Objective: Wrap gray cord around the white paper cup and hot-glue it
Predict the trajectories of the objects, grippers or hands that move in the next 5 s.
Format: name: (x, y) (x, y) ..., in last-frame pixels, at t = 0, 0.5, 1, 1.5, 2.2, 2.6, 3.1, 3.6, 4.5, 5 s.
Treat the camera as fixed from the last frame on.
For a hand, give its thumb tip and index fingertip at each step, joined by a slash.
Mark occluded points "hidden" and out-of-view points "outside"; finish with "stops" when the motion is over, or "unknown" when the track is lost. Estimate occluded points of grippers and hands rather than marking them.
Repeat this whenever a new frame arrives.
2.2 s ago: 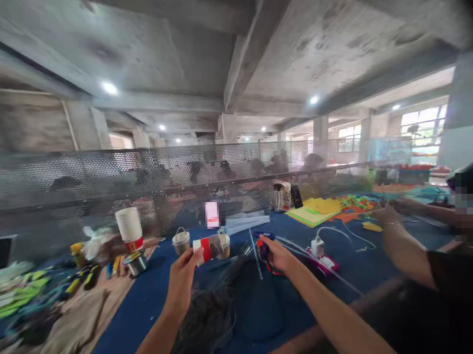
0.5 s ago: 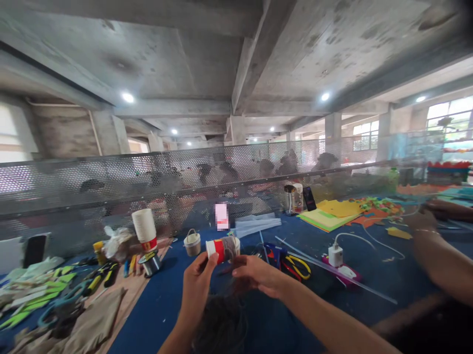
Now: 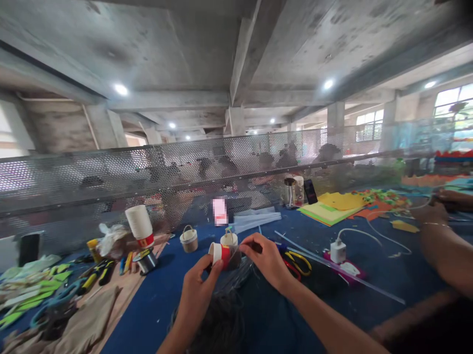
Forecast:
white paper cup with red band: (224, 256) (234, 265) (233, 266) (235, 269) (236, 269) (238, 273) (238, 269) (236, 268) (228, 258) (230, 256)
gray cord: (239, 258) (245, 257) (246, 257) (246, 257) (245, 259) (245, 261) (245, 258) (242, 260) (218, 317) (218, 317)
left hand: (222, 261)/(221, 270) (230, 268)/(231, 277) (229, 267)/(229, 277) (230, 270)/(231, 278) (227, 272)/(235, 266) (230, 272)/(239, 270) (233, 273)/(236, 279) (228, 264)/(230, 273) (219, 258)/(224, 259) (223, 260)/(224, 260)
right hand: (243, 246)/(242, 247) (244, 242)/(244, 246) (245, 242)/(246, 245) (246, 243)/(245, 246) (242, 251)/(242, 252) (241, 255)/(242, 259) (242, 250)/(243, 254) (241, 250)/(243, 252) (278, 237)/(277, 238) (315, 263)/(316, 265)

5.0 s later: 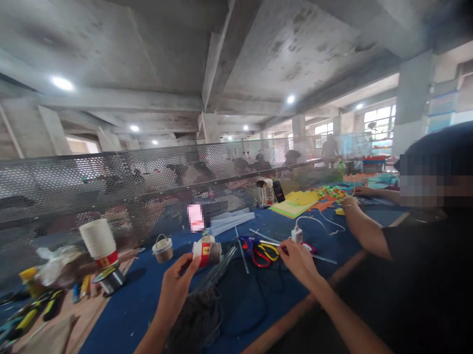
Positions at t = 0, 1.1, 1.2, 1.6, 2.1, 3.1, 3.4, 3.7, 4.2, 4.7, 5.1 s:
white paper cup with red band: (207, 254) (204, 254) (203, 255) (203, 254) (204, 254) (194, 248) (203, 247) (207, 252) (202, 249) (185, 244) (185, 244)
blue hot glue gun: (248, 245) (245, 245) (244, 246) (245, 246) (247, 244) (223, 222) (237, 216) (234, 223) (233, 221) (228, 230) (220, 242)
left hand: (200, 257)/(202, 259) (198, 258)/(201, 259) (197, 257)/(201, 257) (197, 258)/(200, 259) (197, 257)/(200, 259) (190, 259)/(193, 257) (194, 260)/(196, 256) (194, 262)/(198, 261) (191, 256)/(195, 255) (176, 252)/(178, 251) (180, 253)/(179, 252)
right hand: (280, 248)/(281, 250) (244, 246)/(254, 251) (246, 246)/(254, 254) (251, 245)/(254, 252) (250, 241)/(254, 247) (224, 236)/(226, 247) (232, 231)/(231, 238) (230, 240)/(228, 241) (229, 238)/(230, 249) (225, 246)/(221, 246) (220, 256)/(220, 259)

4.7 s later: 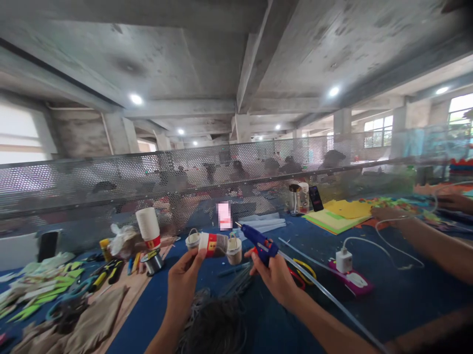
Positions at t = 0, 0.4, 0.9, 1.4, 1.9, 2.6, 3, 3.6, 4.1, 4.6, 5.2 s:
blue hot glue gun: (259, 243) (250, 256) (246, 261) (246, 261) (245, 261) (247, 259) (248, 258) (249, 256) (250, 255) stops
left hand: (205, 252)/(206, 251) (208, 254)/(208, 252) (208, 254)/(209, 252) (209, 254)/(208, 252) (209, 255)/(209, 253) (210, 255)/(209, 254) (211, 256)/(211, 255) stops
right hand: (253, 256)/(249, 254) (247, 266)/(247, 269) (242, 270)/(243, 269) (243, 270)/(244, 268) (242, 271)/(245, 270) (242, 269)/(246, 271) (244, 267)/(247, 270) (244, 266)/(248, 275) (245, 264)/(250, 277) (246, 262)/(247, 273) (247, 261)/(249, 274)

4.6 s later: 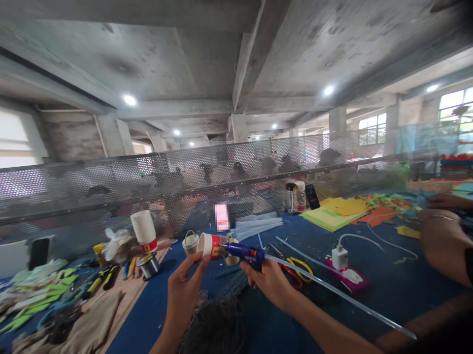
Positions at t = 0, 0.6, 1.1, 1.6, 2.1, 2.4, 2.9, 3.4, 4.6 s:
blue hot glue gun: (248, 254) (249, 253) (250, 251) (248, 252) (243, 260) (242, 261) (245, 257) (250, 251) (257, 241)
right hand: (243, 263)/(244, 274) (244, 261)/(246, 274) (245, 260)/(246, 271) (244, 261)/(248, 277) (241, 269)/(244, 279) (240, 272)/(242, 276) (243, 266)/(245, 275) (246, 260)/(249, 275) (249, 250)/(248, 261)

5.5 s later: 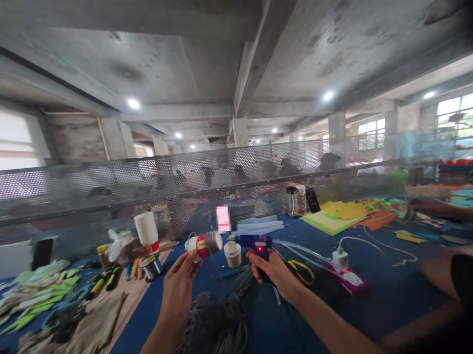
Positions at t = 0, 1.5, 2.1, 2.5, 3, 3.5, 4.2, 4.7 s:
white paper cup with red band: (205, 246) (213, 249) (216, 249) (218, 250) (227, 260) (236, 267) stops
blue hot glue gun: (255, 244) (267, 264) (265, 262) (276, 259) stops
gray cord: (218, 323) (218, 323) (218, 323) (227, 270) (240, 260) (244, 261) stops
left hand: (194, 252)/(193, 251) (204, 255)/(205, 252) (208, 256)/(208, 252) (210, 257)/(211, 254) (222, 262)/(225, 262) (228, 267)/(231, 267) (228, 270)/(231, 270) (228, 270)/(230, 271)
right hand: (250, 253)/(249, 261) (271, 250)/(265, 259) (269, 261)/(272, 263) (225, 282)/(223, 267) (242, 253)/(241, 256) (247, 250)/(246, 252) stops

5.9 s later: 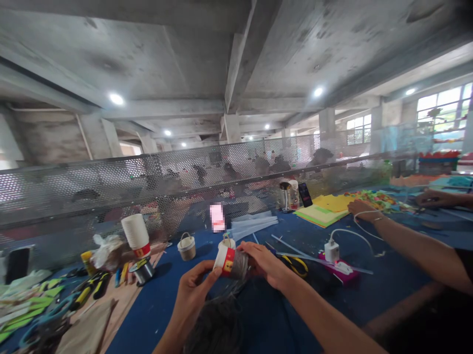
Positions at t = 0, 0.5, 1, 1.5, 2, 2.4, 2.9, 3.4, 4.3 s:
white paper cup with red band: (231, 263) (226, 259) (224, 261) (225, 266) (230, 273) (231, 274) (232, 276) (224, 262) (218, 255)
gray cord: (240, 260) (235, 257) (236, 259) (238, 260) (239, 258) (240, 258) (240, 261) (236, 260) (215, 329)
left hand: (220, 269)/(223, 266) (215, 262)/(221, 258) (214, 262)/(220, 264) (217, 264)/(219, 271) (223, 267)/(223, 278) (222, 269)/(224, 280) (222, 271)/(224, 280) (218, 264)/(223, 263) (213, 261)/(213, 262)
right hand: (243, 244)/(237, 252) (233, 267)/(233, 247) (242, 244)/(240, 262) (239, 258)/(239, 257) (243, 247)/(243, 249) (242, 248)/(243, 251) (241, 254)/(241, 256) (240, 251)/(240, 258) (289, 256)/(291, 259)

